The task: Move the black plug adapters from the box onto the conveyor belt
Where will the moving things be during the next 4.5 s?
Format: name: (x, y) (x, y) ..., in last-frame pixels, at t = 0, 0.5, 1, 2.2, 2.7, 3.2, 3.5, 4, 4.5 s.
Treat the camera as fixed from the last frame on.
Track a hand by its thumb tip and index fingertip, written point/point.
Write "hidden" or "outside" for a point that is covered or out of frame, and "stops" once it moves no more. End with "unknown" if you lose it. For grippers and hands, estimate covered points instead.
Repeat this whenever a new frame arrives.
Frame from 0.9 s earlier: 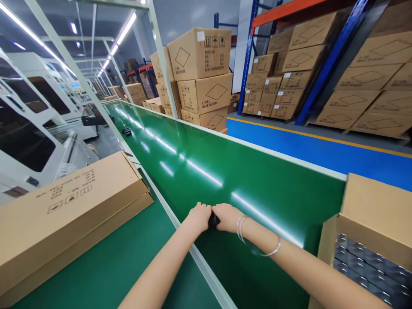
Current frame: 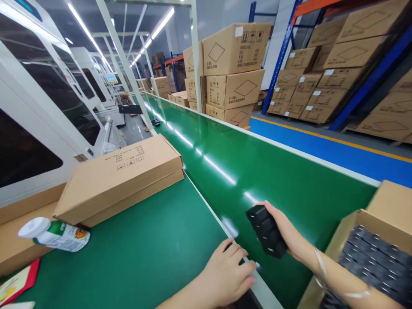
bunch of black plug adapters: (267, 230) outside outside outside hidden hidden hidden hidden hidden
left hand: (253, 284)/(253, 272) (246, 273)/(247, 275) (242, 275)/(246, 276) (241, 269)/(246, 277) (243, 268)/(246, 277) (242, 269)/(247, 275) stops
right hand: (262, 206)/(251, 215) outside outside outside unknown

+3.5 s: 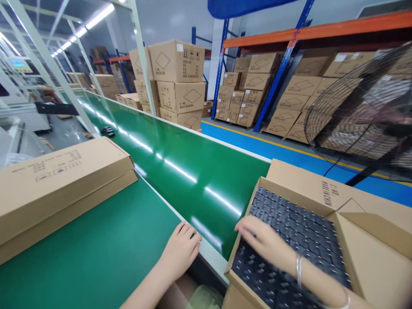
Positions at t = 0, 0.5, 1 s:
right hand: (240, 229)/(236, 234) (224, 264)/(221, 273) (223, 262)/(220, 272)

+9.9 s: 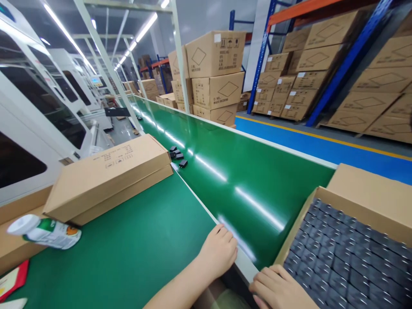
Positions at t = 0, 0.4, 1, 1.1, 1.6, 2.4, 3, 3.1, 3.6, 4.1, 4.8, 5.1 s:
bunch of black plug adapters: (177, 156) (177, 156) (177, 156) (177, 156) (177, 156) (177, 156) (187, 155) (189, 155) (196, 155) (188, 153) (169, 198) (165, 197)
left hand: (237, 250)/(232, 253) (238, 250)/(233, 252) (235, 248)/(232, 252) (236, 248)/(232, 252) (238, 250)/(233, 252) (243, 255)/(238, 249) (187, 176)/(190, 171) (188, 176)/(191, 172) (194, 172)/(194, 168) (188, 192)/(191, 180) (181, 246)/(182, 229) (179, 243)/(181, 231)

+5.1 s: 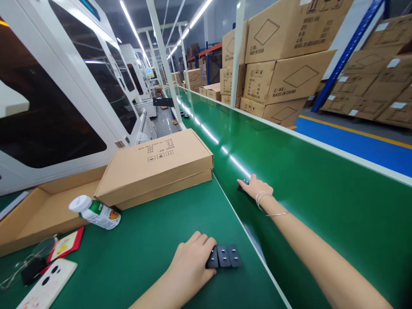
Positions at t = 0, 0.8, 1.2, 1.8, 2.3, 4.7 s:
bunch of black plug adapters: (222, 256) (217, 276) (203, 273) hidden hidden hidden
left hand: (209, 273)/(214, 256) (220, 285)/(217, 231) (190, 245)/(195, 266) (193, 248)/(198, 270) (191, 249)/(195, 268) (190, 248)/(190, 263)
right hand: (240, 183)/(249, 184) (244, 279)/(226, 236) (204, 269)/(205, 242) (235, 262)/(232, 263) outside unknown

